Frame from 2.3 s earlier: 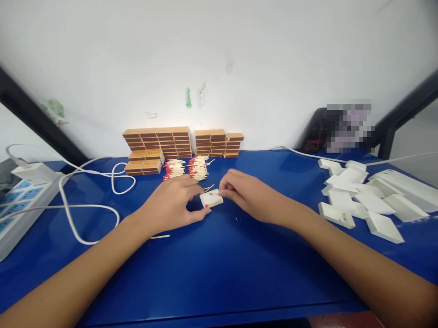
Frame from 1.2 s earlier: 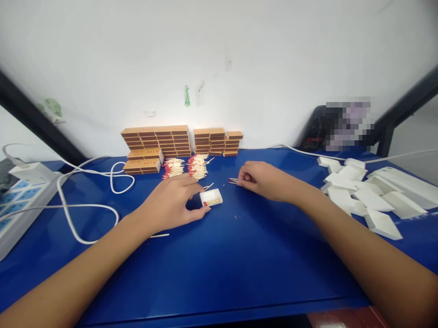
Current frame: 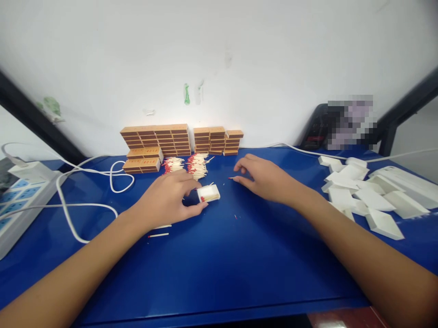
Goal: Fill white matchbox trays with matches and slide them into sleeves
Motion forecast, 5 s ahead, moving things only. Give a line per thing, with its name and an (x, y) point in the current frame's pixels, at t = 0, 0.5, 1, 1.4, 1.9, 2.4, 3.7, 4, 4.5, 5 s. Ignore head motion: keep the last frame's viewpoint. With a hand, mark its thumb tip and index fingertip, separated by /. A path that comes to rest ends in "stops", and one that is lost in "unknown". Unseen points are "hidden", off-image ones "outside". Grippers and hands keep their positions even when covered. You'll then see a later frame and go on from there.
white matchbox tray: (209, 193) (197, 179) (194, 179) (197, 182) (181, 168) (182, 167) (188, 174) (191, 176) (180, 165) (181, 165)
red-tipped match: hidden (207, 192) (210, 188) (202, 178) hidden hidden hidden hidden hidden hidden
small pinch of red-tipped matches: hidden hidden hidden hidden (188, 188) (190, 183) (197, 172) (194, 171) hidden hidden
left hand: (203, 201)/(199, 192) (195, 186)/(189, 177) (192, 188)/(185, 181) (193, 189)/(187, 183) (179, 176)/(166, 177) (179, 175)/(170, 173) (185, 182)/(173, 181) (187, 183)/(177, 181) (180, 172)/(170, 171) (180, 172)/(170, 172)
right hand: (234, 179)/(235, 178) (214, 190)/(215, 191) (218, 183)/(220, 188) (210, 181)/(209, 184) (197, 186)/(197, 190) (197, 180)/(198, 185) (204, 172)/(204, 174) (201, 170)/(201, 173) (197, 180)/(195, 182) (196, 179)/(195, 182)

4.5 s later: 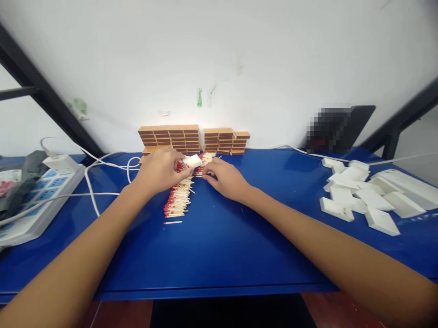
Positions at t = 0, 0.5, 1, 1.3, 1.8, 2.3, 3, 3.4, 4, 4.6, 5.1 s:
white matchbox tray: (192, 161) (193, 162) (193, 165) (204, 173) (194, 161) (193, 162) (204, 172) (193, 162) (197, 168) (199, 170) (207, 176)
small pinch of red-tipped matches: (198, 176) (198, 176) (208, 174) (204, 169) hidden hidden hidden hidden hidden hidden hidden
red-tipped match: hidden hidden hidden hidden (204, 178) (198, 180) (204, 169) hidden hidden hidden hidden
small pinch of red-tipped matches: hidden hidden hidden hidden hidden hidden hidden (202, 174) (213, 182) (216, 180) (209, 173)
left hand: (192, 167)/(182, 167) (192, 168)/(182, 167) (193, 171)/(182, 171) (200, 180)/(196, 174) (191, 168)/(181, 167) (190, 168)/(183, 166) (202, 179)/(195, 175) (191, 168)/(181, 168) (195, 174)/(183, 175) (196, 176)/(189, 173) (204, 183)/(196, 180)
right hand: (206, 176)/(204, 177) (205, 175)/(204, 178) (213, 170)/(212, 173) (209, 169)/(208, 170) (212, 177)/(214, 179) (204, 178)/(205, 178) (211, 167)/(211, 169) (208, 174)/(208, 175) (219, 179)/(220, 182) (222, 178)/(223, 182) (216, 172)/(217, 174)

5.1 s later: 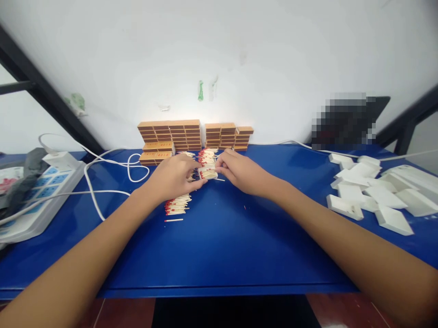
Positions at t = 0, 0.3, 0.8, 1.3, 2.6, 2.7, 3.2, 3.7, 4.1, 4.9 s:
white matchbox tray: (209, 173) (210, 174) (198, 161) (196, 161) (194, 159) (195, 159) (194, 158) (206, 171) (193, 158) (209, 171)
left hand: (206, 180)/(197, 177) (206, 180)/(198, 177) (197, 167)/(189, 163) (196, 167)/(185, 167) (194, 165)/(181, 167) (194, 165)/(183, 166) (194, 166)/(183, 166) (203, 177)/(195, 175) (192, 164)/(181, 166) (205, 178)/(200, 173)
right hand: (218, 168)/(219, 171) (216, 168)/(217, 171) (211, 176)/(211, 179) (212, 174)/(214, 176) (210, 173)/(212, 175) (207, 174)/(210, 176) (204, 174)/(206, 176) (212, 167)/(212, 168) (208, 171)/(212, 173) (209, 165)/(211, 167)

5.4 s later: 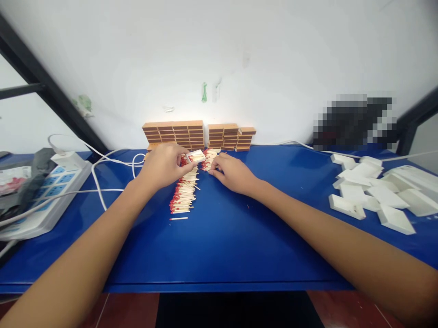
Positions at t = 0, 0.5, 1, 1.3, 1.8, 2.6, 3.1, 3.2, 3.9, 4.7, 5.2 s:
white matchbox tray: (196, 157) (198, 158) (198, 159) (198, 159) (200, 162) (199, 159) (200, 159) (199, 159) (213, 172) (202, 160) (215, 175)
left hand: (195, 163)/(185, 165) (198, 164)/(183, 168) (198, 164)/(188, 164) (198, 165)/(189, 163) (200, 168)/(191, 166) (201, 165)/(187, 167) (200, 165)/(189, 165) (200, 165)/(189, 164) (212, 179)/(205, 174) (202, 166)/(189, 169) (213, 182)/(210, 174)
right hand: (212, 171)/(213, 172) (214, 171)/(215, 172) (215, 171)/(214, 173) (213, 176)/(213, 177) (218, 172)/(219, 174) (219, 173)/(222, 175) (210, 178)/(213, 179) (209, 178)/(211, 178) (219, 168)/(220, 171) (219, 173)/(221, 175) (222, 166)/(224, 169)

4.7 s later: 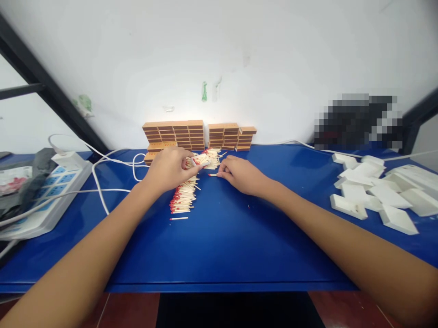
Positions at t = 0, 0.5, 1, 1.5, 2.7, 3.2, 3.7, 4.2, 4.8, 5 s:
white matchbox tray: (202, 160) (215, 175) (217, 176) (216, 178) (219, 181) (220, 183) (216, 180) (201, 163) (199, 160) (199, 160)
left hand: (202, 166)/(189, 169) (214, 182)/(210, 174) (214, 184)/(209, 180) (215, 186)/(207, 182) (216, 189)/(207, 184) (217, 190)/(205, 187) (214, 187)/(206, 183) (201, 170)/(191, 168) (198, 165)/(186, 166) (198, 166)/(185, 167)
right hand: (220, 173)/(221, 175) (222, 166)/(224, 169) (219, 171)/(221, 175) (221, 178)/(222, 179) (221, 175)/(226, 178) (217, 177)/(218, 180) (219, 177)/(220, 178) (217, 168)/(216, 171) (214, 170)/(213, 171) (213, 170)/(212, 171)

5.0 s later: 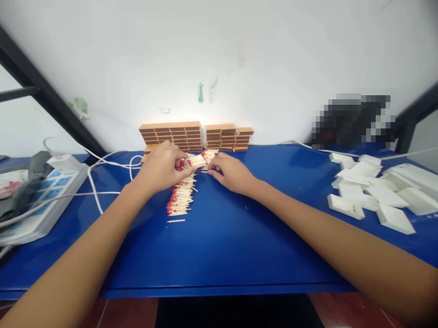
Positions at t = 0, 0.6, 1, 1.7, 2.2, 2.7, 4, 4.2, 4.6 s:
white matchbox tray: (196, 161) (202, 168) (208, 172) (196, 159) (196, 161) (203, 168) (199, 163) (203, 167) (211, 172)
left hand: (195, 167)/(182, 169) (199, 173)/(189, 172) (206, 180)/(199, 175) (195, 166)/(187, 165) (197, 167)/(182, 171) (202, 174)/(192, 172) (200, 169)/(190, 169) (203, 174)/(194, 172) (211, 181)/(205, 174)
right hand: (211, 171)/(210, 173) (217, 163)/(217, 165) (213, 167)/(212, 169) (213, 167)/(211, 168) (216, 173)/(217, 174) (221, 166)/(221, 166) (216, 175)/(218, 177) (218, 166)/(220, 169) (217, 171)/(218, 173)

